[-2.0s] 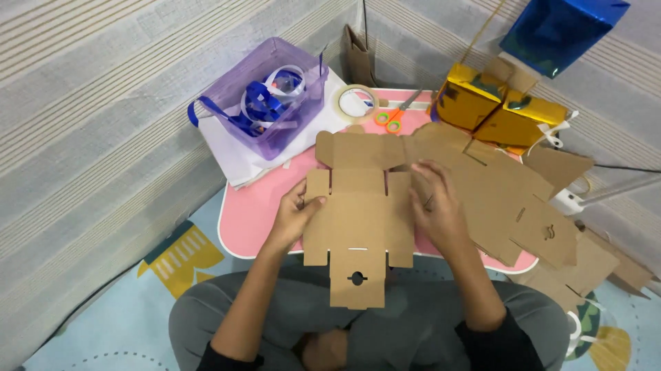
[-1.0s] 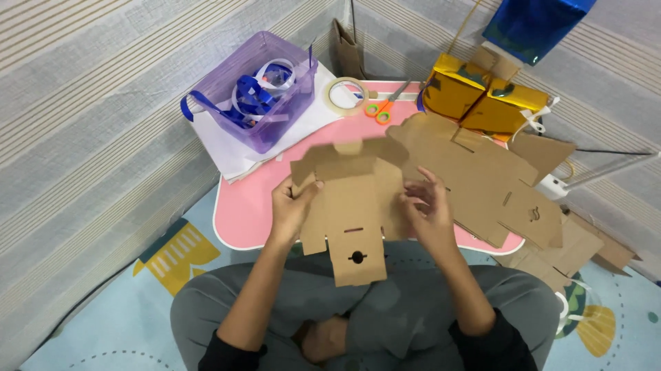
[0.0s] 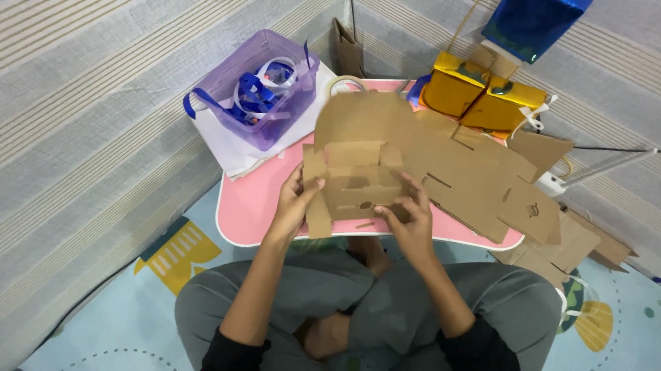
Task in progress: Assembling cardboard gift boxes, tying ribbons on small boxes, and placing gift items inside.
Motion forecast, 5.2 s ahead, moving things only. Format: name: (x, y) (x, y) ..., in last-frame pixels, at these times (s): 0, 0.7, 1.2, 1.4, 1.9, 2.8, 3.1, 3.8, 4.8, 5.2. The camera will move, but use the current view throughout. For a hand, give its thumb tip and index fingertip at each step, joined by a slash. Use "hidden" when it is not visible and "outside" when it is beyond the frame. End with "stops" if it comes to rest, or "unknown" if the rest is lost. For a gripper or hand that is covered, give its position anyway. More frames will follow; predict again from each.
brown cardboard folding box: (357, 173) (361, 165) (358, 172) (361, 167) (358, 165) (354, 168) (352, 169) (363, 167) (369, 165) (372, 158)
left hand: (323, 183)/(310, 160) (321, 226)/(316, 162) (339, 238)/(335, 161) (339, 245)/(338, 169) (348, 242)/(338, 168) (350, 237)/(336, 172) (352, 233)/(338, 172) (345, 229)/(344, 187) (329, 211)/(325, 192) (329, 204)/(329, 180)
right hand: (375, 208)/(388, 207) (385, 221)/(388, 216) (389, 230)/(391, 227) (391, 210)/(400, 209) (379, 220)/(377, 195) (382, 221)/(375, 215) (378, 217)/(376, 215) (379, 222)/(378, 201) (381, 238)/(383, 228) (382, 225)/(384, 214)

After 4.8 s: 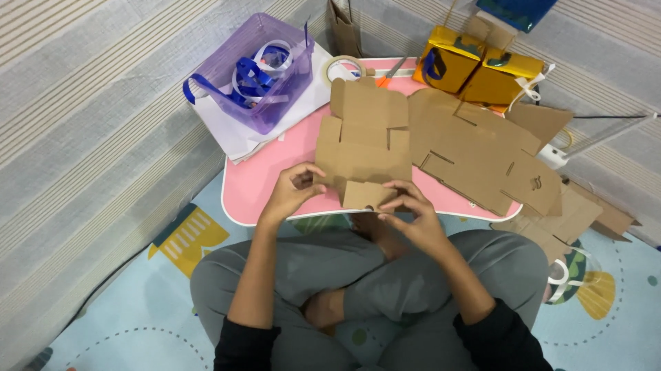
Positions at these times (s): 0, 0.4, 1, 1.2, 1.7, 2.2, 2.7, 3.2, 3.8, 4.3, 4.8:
left hand: (328, 193)/(324, 176) (328, 187)/(327, 163) (332, 187)/(337, 179) (333, 186)/(336, 171) (336, 192)/(338, 179) (346, 205)/(345, 183) (357, 204)/(348, 195) (349, 202)/(349, 196) (357, 203)/(361, 189) (360, 205)/(360, 177) (353, 204)/(343, 171)
right hand: (378, 218)/(380, 208) (379, 205)/(380, 194) (371, 205)/(371, 187) (371, 206)/(371, 182) (377, 196)/(373, 183) (379, 200)/(378, 194) (370, 208)/(372, 202) (369, 203)/(370, 196) (397, 175)/(398, 185) (372, 206)/(377, 201) (366, 211)/(368, 192)

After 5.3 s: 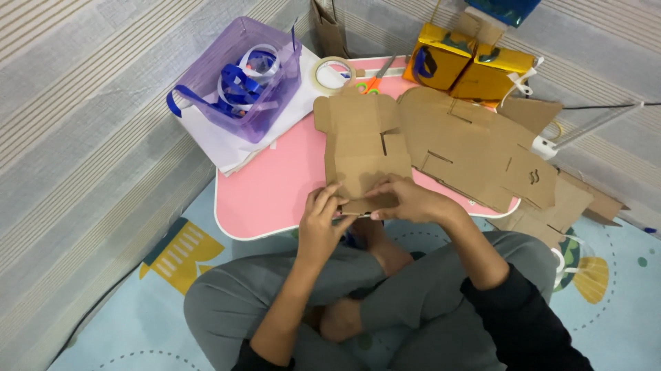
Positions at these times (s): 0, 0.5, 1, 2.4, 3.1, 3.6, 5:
left hand: (358, 211)/(345, 204) (354, 216)/(353, 196) (356, 220)/(353, 216) (363, 231)/(358, 226) (364, 216)/(350, 209) (368, 208)/(328, 174) (353, 206)/(352, 194)
right hand: (369, 219)/(371, 198) (373, 218)/(369, 188) (415, 187)/(415, 178) (410, 197)/(403, 180) (397, 201)/(388, 170) (384, 210)/(396, 176) (389, 205)/(386, 192)

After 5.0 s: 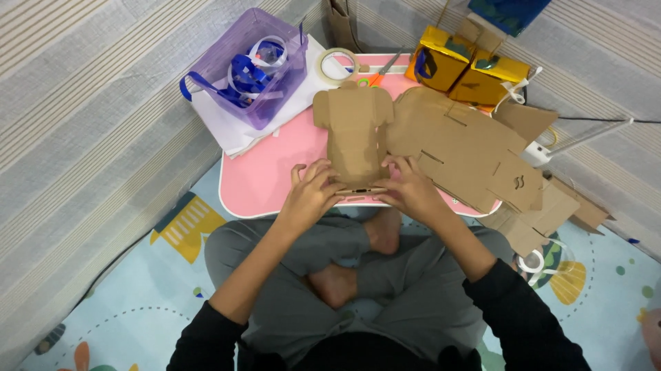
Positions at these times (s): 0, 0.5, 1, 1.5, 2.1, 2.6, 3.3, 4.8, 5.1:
brown cardboard folding box: (354, 139) (354, 137) (351, 142) (343, 139) (349, 144) (346, 149) (352, 148) (343, 145) (346, 142)
left hand: (343, 198)/(344, 186) (346, 194)/(345, 187) (351, 194)/(347, 189) (350, 194)/(345, 185) (345, 186)/(344, 186) (349, 196)/(344, 183) (350, 198)/(353, 193) (258, 52)/(266, 50) (256, 57)/(255, 58)
right hand: (377, 199)/(376, 186) (377, 194)/(375, 186) (372, 199)/(373, 192) (372, 193)/(369, 181) (375, 192)/(371, 187) (373, 191)/(372, 187) (379, 198)/(372, 194) (378, 171)/(378, 156) (381, 170)/(379, 162)

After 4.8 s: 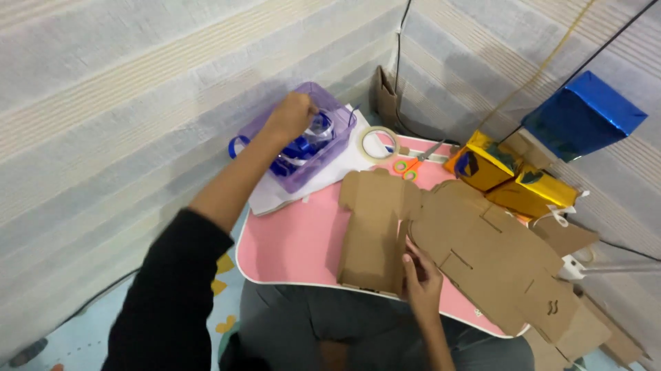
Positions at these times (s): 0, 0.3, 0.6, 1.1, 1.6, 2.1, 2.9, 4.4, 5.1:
clear packet with pink keychain: hidden hidden (294, 92) (257, 103) (251, 106) (290, 150) (378, 257) (371, 250) (381, 247)
white ribbon: (319, 125) (315, 121) (295, 84) (274, 74) (286, 109) (302, 134) stops
tangled blue ribbon: (296, 151) (296, 151) (307, 116) (293, 153) stops
left hand: (307, 114)/(315, 112) (303, 113)/(302, 112) (283, 93)/(288, 91) (250, 82)/(252, 78) (241, 102)/(243, 96) (270, 138)/(277, 132) (361, 245)/(364, 237) (383, 248)/(379, 233) (373, 252)/(374, 248)
right hand: (404, 259)/(407, 242) (407, 258)/(407, 248) (405, 259)/(405, 248) (405, 260)/(405, 248) (405, 263)/(404, 253) (418, 254)/(417, 243) (381, 307)/(377, 306) (421, 283)/(414, 276) (406, 266)/(411, 249)

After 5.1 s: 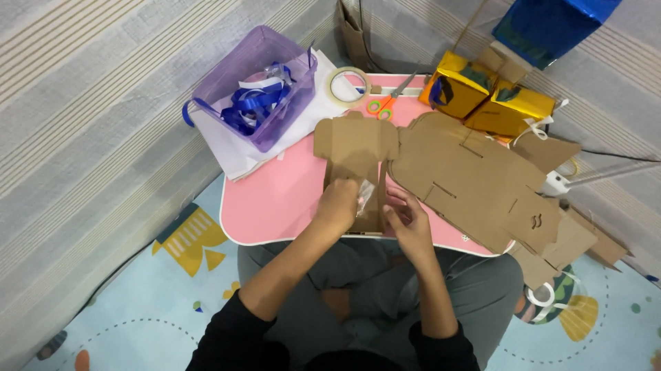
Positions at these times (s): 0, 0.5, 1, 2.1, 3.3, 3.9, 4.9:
clear packet with pink keychain: (362, 196) (359, 196) (351, 206) stops
clear packet with orange-yellow trinket: hidden hidden hidden hidden (268, 72) (227, 96) (373, 253)
white ribbon: (260, 83) (260, 83) (269, 79) hidden (241, 103) stops
tangled blue ribbon: (253, 105) (253, 105) (260, 107) (267, 109) (256, 104) stops
left hand: (353, 200)/(354, 197) (350, 207)/(352, 202) (265, 89)/(274, 74) (272, 93)/(266, 94) (261, 68)/(254, 66) (214, 117)/(224, 110) (300, 267)/(306, 266)
right hand: (386, 208)/(389, 191) (392, 204)/(390, 195) (400, 206)/(393, 202) (400, 205)/(393, 203) (402, 206)/(394, 204) (416, 204)/(404, 200) (390, 257)/(380, 248)

